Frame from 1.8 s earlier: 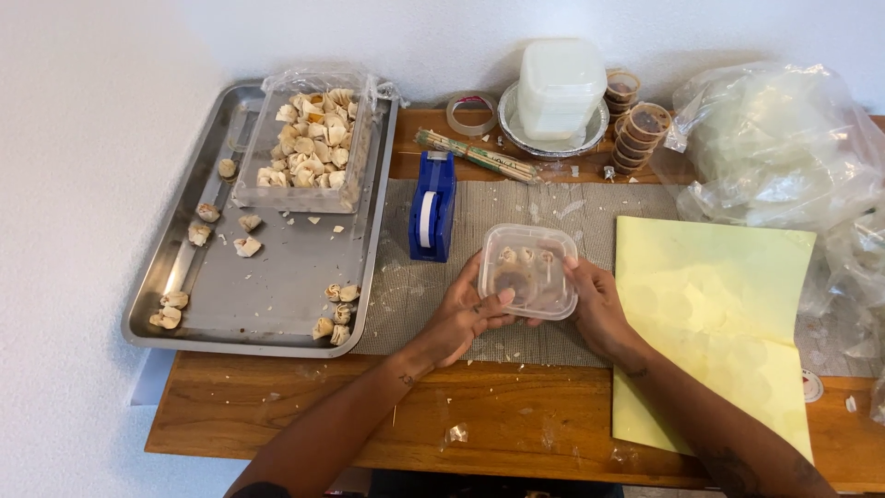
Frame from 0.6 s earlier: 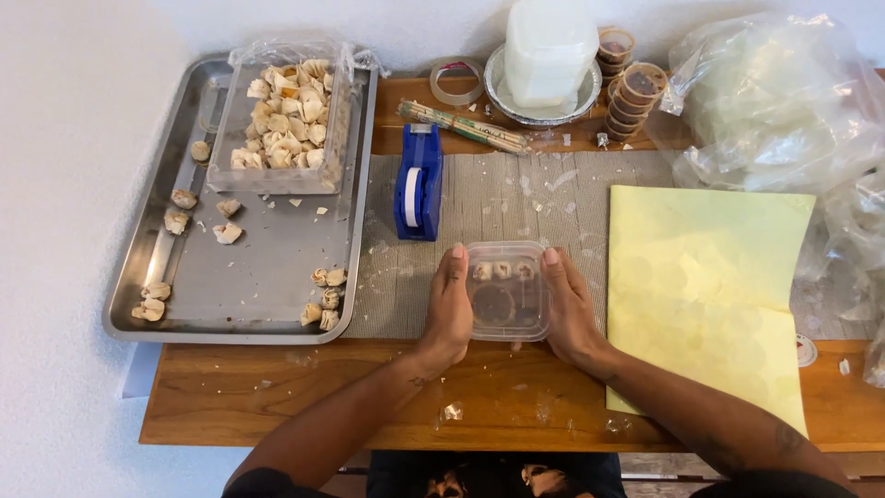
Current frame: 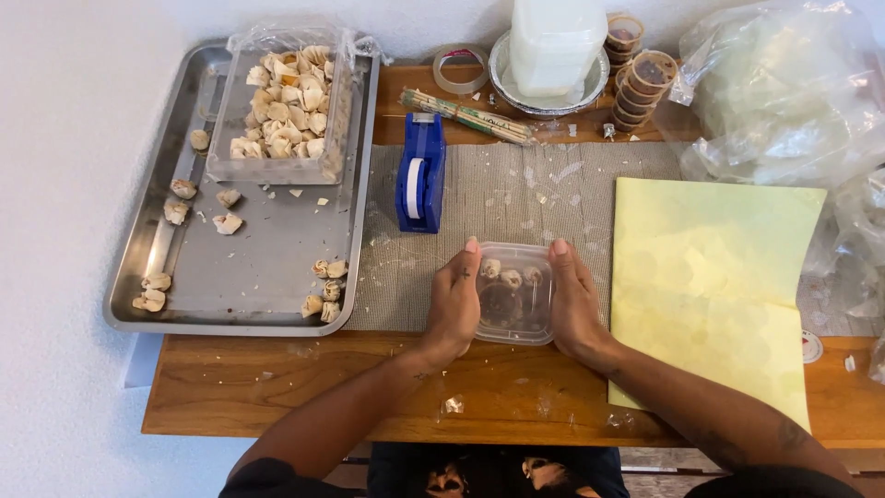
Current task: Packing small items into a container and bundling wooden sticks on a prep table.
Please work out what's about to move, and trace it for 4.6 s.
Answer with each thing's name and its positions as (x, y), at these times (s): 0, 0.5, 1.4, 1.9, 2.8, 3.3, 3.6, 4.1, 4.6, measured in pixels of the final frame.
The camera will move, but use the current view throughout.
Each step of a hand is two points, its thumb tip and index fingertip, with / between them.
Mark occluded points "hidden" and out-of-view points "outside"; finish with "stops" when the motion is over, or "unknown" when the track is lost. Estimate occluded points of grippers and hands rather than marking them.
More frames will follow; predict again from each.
small clear lidded container with dumplings and sauce: (513, 292) (514, 268) (512, 287) (506, 264) (504, 265) (501, 251) (501, 249) (503, 237) (493, 216)
left hand: (473, 245)/(500, 261) (450, 230)/(471, 247) (454, 244)/(475, 253) (491, 256)/(480, 218) (511, 273)/(502, 223) (509, 238)/(504, 196) (503, 231)/(502, 191) (502, 228)/(495, 182) (489, 232)/(479, 215)
right hand: (556, 239)/(521, 249) (565, 239)/(542, 231) (550, 244)/(518, 274) (553, 255)/(542, 227) (501, 291)/(503, 225) (499, 268)/(506, 205) (499, 267)/(506, 205) (496, 266)/(508, 200) (490, 257)/(499, 204)

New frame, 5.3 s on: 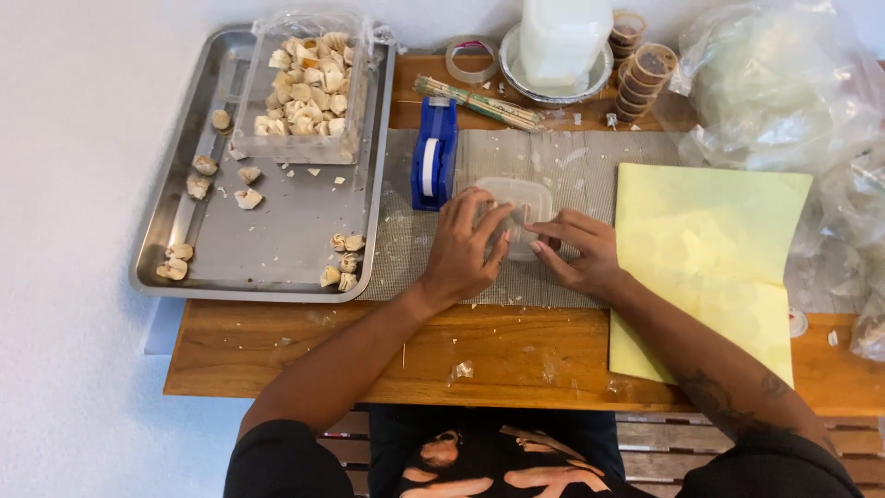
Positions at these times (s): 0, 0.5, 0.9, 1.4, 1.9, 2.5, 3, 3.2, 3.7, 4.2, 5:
blue tape dispenser: (434, 154) (436, 138) (436, 134) (438, 105) (426, 58) (425, 68) (437, 50) (429, 54) stops
bundle of wrapped wooden chopsticks: (478, 104) (473, 99) (496, 110) (563, 111) (553, 105) (554, 107) (551, 104) (532, 118) (509, 144) (512, 170) (515, 170)
left hand: (503, 235)/(510, 208) (439, 182)/(457, 163) (445, 181)/(454, 165) (452, 145)/(440, 97) (429, 102)/(415, 40) (429, 82)/(413, 14) (448, 55)/outside (484, 101)/(454, 49) (466, 66)/(450, 45) (518, 180)/(519, 152) (514, 174)/(509, 150)
right hand: (533, 243)/(527, 227) (516, 128)/(512, 101) (526, 132)/(526, 113) (591, 148)/(597, 130) (590, 151)/(594, 128) (589, 151)/(593, 130) (588, 152)/(594, 129) (574, 159)/(578, 134) (568, 160)/(555, 149) (539, 161)/(532, 156) (531, 170)/(534, 156)

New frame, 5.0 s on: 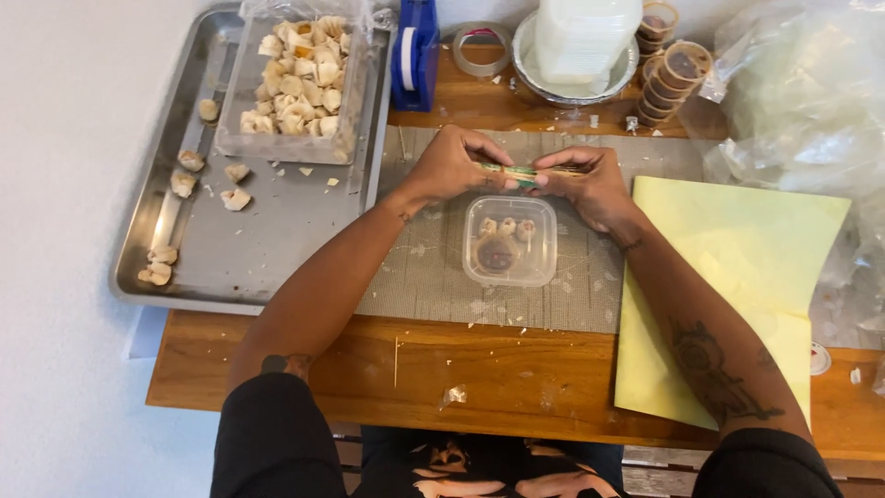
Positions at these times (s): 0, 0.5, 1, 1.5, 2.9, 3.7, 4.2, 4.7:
bundle of wrapped wooden chopsticks: (519, 174) (520, 175) (522, 177) (522, 166) (523, 164) (531, 156) (527, 167) (529, 164)
left hand: (515, 186)/(511, 159) (512, 191)/(505, 169) (512, 189)/(507, 165) (505, 174)/(507, 143) (494, 176)/(495, 149) (484, 165)/(484, 142) (508, 183)/(510, 154) (490, 170)/(488, 151)
right hand: (535, 178)/(538, 162) (538, 183)/(539, 165) (540, 180)/(542, 166) (555, 168)/(554, 157) (560, 162)/(552, 149) (579, 156)/(577, 149) (566, 166)/(561, 152) (570, 165)/(566, 152)

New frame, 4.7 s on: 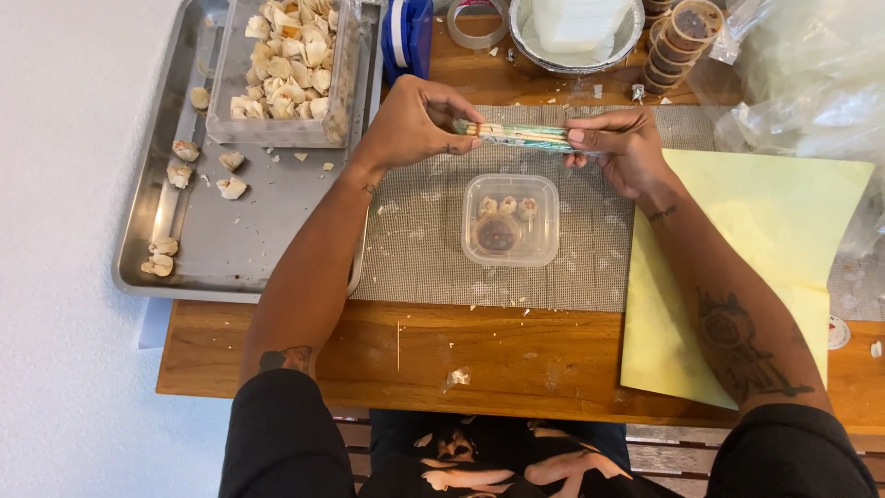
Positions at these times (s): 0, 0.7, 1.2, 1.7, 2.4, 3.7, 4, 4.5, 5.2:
bundle of wrapped wooden chopsticks: (527, 137) (530, 139) (543, 130) (543, 122) (497, 89) (514, 121) (518, 125) (521, 126) (530, 114)
left hand: (485, 144)/(482, 124) (477, 141)/(473, 123) (507, 152)/(510, 109) (464, 120)/(461, 113) (516, 121)/(520, 73) (514, 112)/(513, 116) (515, 118)/(514, 119) (515, 115)/(480, 89) (520, 119)/(520, 135)
right hand: (571, 136)/(567, 122) (569, 141)/(564, 125) (589, 131)/(584, 119) (591, 126)/(589, 113) (549, 118)/(548, 102) (520, 155)/(518, 138) (517, 165)/(516, 137) (514, 172)/(506, 143) (523, 138)/(511, 137)

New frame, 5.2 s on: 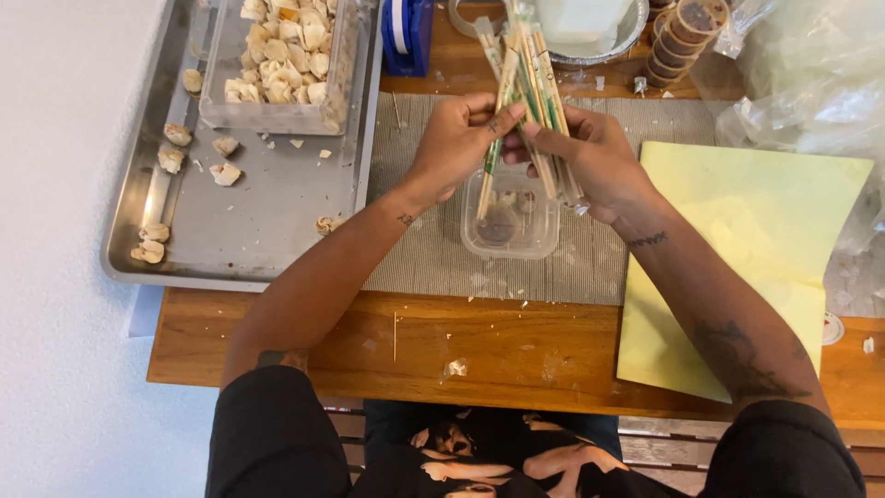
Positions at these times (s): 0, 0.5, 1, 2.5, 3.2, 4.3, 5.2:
bundle of wrapped wooden chopsticks: (532, 104) (515, 110) (515, 105) (527, 108) (542, 103) (527, 106) (460, 111)
single wrapped pair of chopsticks: hidden hidden hidden hidden (496, 117) (432, 192) (432, 192)
left hand: (522, 109)/(522, 125) (496, 93)/(497, 65) (504, 94)/(477, 43) (514, 115)/(497, 117) (510, 115)/(514, 77) (533, 120)/(508, 140) (467, 60)/(481, 100)
right hand: (525, 128)/(513, 128) (512, 152)/(513, 127) (497, 165)/(501, 134) (526, 148)/(525, 117) (519, 151)/(525, 115) (501, 170)/(512, 114) (485, 178)/(469, 142)

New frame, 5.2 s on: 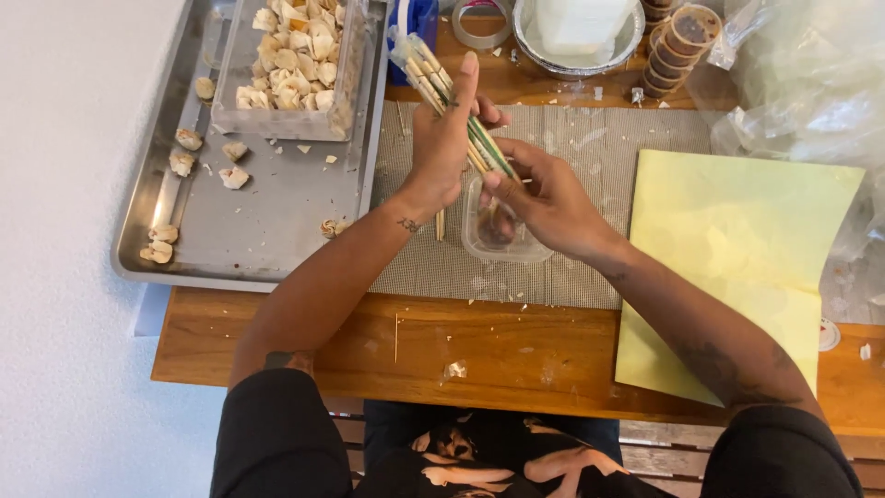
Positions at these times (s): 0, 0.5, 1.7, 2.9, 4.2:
bundle of wrapped wooden chopsticks: (463, 118) (447, 129) (520, 126) (463, 48) (518, 102)
left hand: (471, 70)/(484, 108) (366, 43)/(414, 98) (503, 118)/(502, 58) (449, 70)/(422, 93) (503, 115)/(497, 106)
right hand: (487, 181)/(472, 148) (499, 169)/(494, 144) (550, 133)/(553, 112) (462, 125)/(478, 135) (523, 78)/(532, 77)

